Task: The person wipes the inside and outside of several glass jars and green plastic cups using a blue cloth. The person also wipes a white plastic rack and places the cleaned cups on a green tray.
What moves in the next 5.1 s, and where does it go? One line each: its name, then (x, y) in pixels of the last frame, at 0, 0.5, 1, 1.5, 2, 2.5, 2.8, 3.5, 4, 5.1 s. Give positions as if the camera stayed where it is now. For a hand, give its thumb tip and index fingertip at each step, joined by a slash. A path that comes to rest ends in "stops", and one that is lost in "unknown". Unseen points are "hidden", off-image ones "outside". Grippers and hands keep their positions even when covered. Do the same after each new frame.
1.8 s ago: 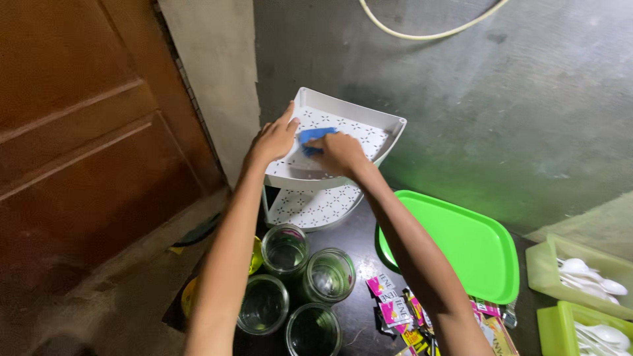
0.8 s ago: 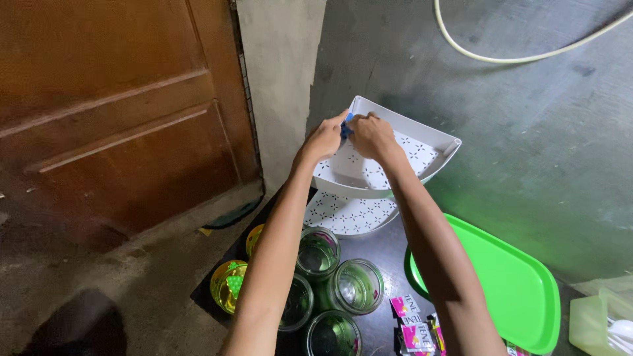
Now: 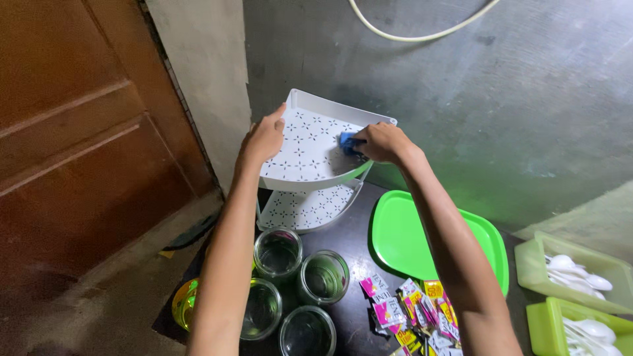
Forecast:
blue cloth: (350, 145) (294, 113) (359, 133) (273, 173) (291, 125) (276, 156) (299, 172) (304, 138) (339, 153) (359, 138)
left hand: (280, 120)/(282, 103) (275, 123)/(282, 103) (274, 124)/(281, 105) (273, 124)/(281, 105) (277, 108)/(280, 104) (278, 114)/(283, 105) (280, 124)/(281, 108) (284, 126)/(290, 108) (277, 126)/(283, 107) (270, 141)/(278, 104)
right hand: (359, 148)/(351, 140) (301, 121)/(297, 119) (377, 136)/(359, 132) (285, 175)/(266, 173) (304, 121)/(288, 120) (286, 157)/(282, 149) (312, 175)/(293, 170) (316, 139)/(303, 138) (352, 147)/(333, 146) (378, 137)/(363, 136)

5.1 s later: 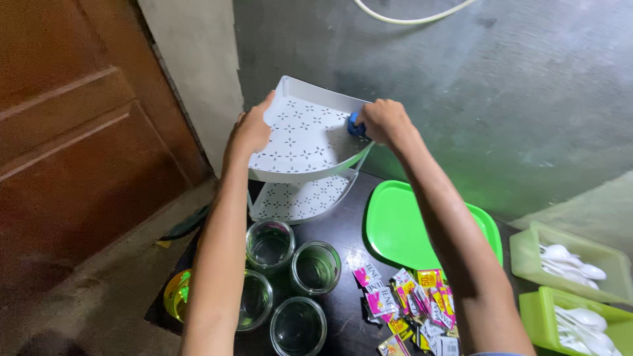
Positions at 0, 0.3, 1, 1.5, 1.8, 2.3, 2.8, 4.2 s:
blue cloth: (355, 125) (319, 151) (289, 104) (272, 162) (333, 143) (283, 100) (341, 119) (260, 161)
left hand: (262, 130)/(270, 90) (260, 130)/(272, 91) (268, 127)/(274, 91) (266, 113)/(271, 91) (265, 119)/(270, 96) (267, 116)/(273, 90) (264, 119)/(271, 89) (267, 108)/(273, 103)
right hand: (374, 124)/(359, 123) (335, 148)/(327, 146) (301, 104)/(286, 100) (289, 164)/(267, 162) (350, 136)/(327, 137) (296, 98)/(292, 101) (360, 119)/(338, 116) (267, 164)/(256, 158)

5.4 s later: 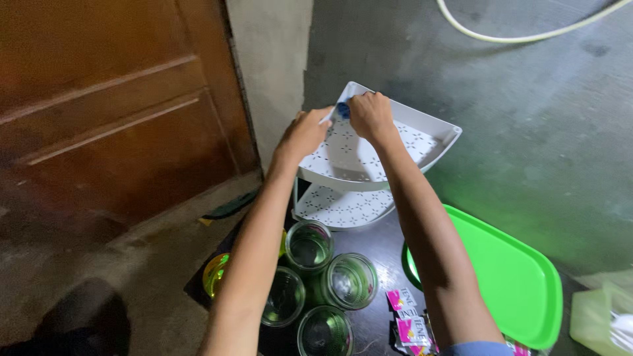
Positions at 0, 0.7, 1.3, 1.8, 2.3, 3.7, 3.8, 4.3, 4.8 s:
blue cloth: (343, 110) (416, 152) (352, 133) (346, 122) (325, 171) (340, 120) (336, 131) (328, 171) (390, 143)
left hand: (326, 124)/(331, 112) (331, 126)/(335, 113) (334, 126)/(338, 113) (335, 112)/(335, 118) (329, 115)/(326, 122) (328, 116)/(326, 125) (327, 115)/(328, 121) (329, 116)/(322, 128) (329, 115)/(325, 128)
right hand: (360, 109)/(359, 113) (434, 153)/(428, 151) (361, 128)/(358, 127) (357, 125)/(348, 120) (341, 175)/(321, 171) (355, 119)/(353, 120) (347, 128)/(346, 130) (346, 175)/(322, 170) (405, 143)/(387, 135)

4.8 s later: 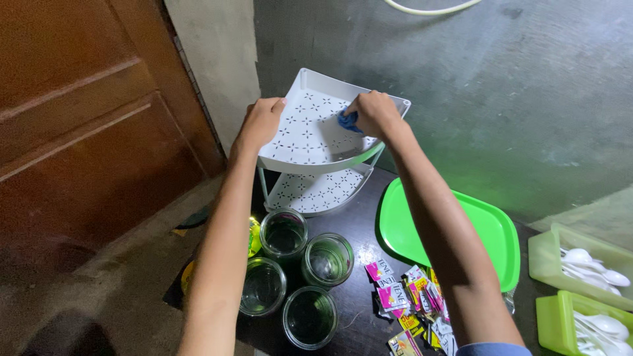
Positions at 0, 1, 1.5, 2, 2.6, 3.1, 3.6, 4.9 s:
blue cloth: (348, 121) (348, 111) (305, 100) (282, 153) (371, 127) (329, 102) (290, 126) (292, 115)
right hand: (362, 119)/(344, 113) (365, 107)/(347, 104) (318, 102)/(305, 97) (301, 156)/(276, 156) (385, 121)/(372, 118) (341, 95)/(342, 98) (304, 126)/(288, 127) (303, 112)/(294, 114)

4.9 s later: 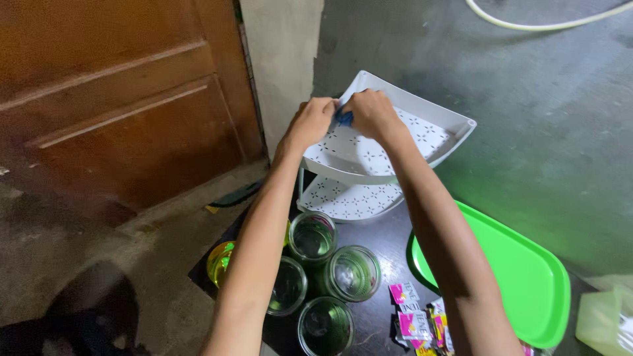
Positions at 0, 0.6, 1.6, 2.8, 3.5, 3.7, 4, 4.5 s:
blue cloth: (344, 117) (430, 140) (420, 144) outside outside outside outside outside
left hand: (334, 100)/(333, 109) (344, 100)/(339, 111) (348, 87)/(347, 84) outside/(474, 347) outside outside outside outside
right hand: (357, 115)/(347, 115) (448, 138)/(434, 132) (417, 150)/(419, 134) outside outside outside outside outside

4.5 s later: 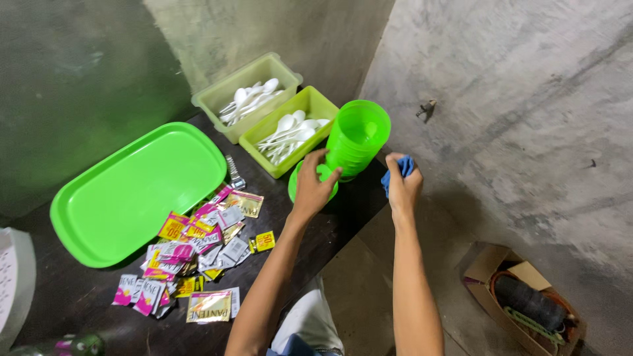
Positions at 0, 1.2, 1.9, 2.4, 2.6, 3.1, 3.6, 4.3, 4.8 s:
blue cloth: (399, 172) (421, 135) (263, 218) (213, 232) (183, 226) (152, 251) (148, 249) (113, 279) (119, 266)
large green plastic cup: (362, 127) (390, 103) (200, 229) (121, 274) (127, 274) (119, 277) (123, 277) (118, 285) (100, 292)
left hand: (341, 170)/(327, 151) (365, 153)/(333, 107) (216, 237)/(197, 214) (123, 277)/(134, 262) (133, 276)/(147, 258) (117, 293)/(132, 265) (104, 293)/(144, 257) (119, 290)/(135, 266) (79, 314)/(127, 270)
right hand: (390, 160)/(389, 162) (426, 122)/(420, 117) (265, 187)/(248, 198) (214, 225)/(207, 212) (187, 230)/(182, 213) (150, 261)/(137, 238) (147, 260)/(141, 230) (116, 301)/(102, 274) (122, 282)/(117, 247)

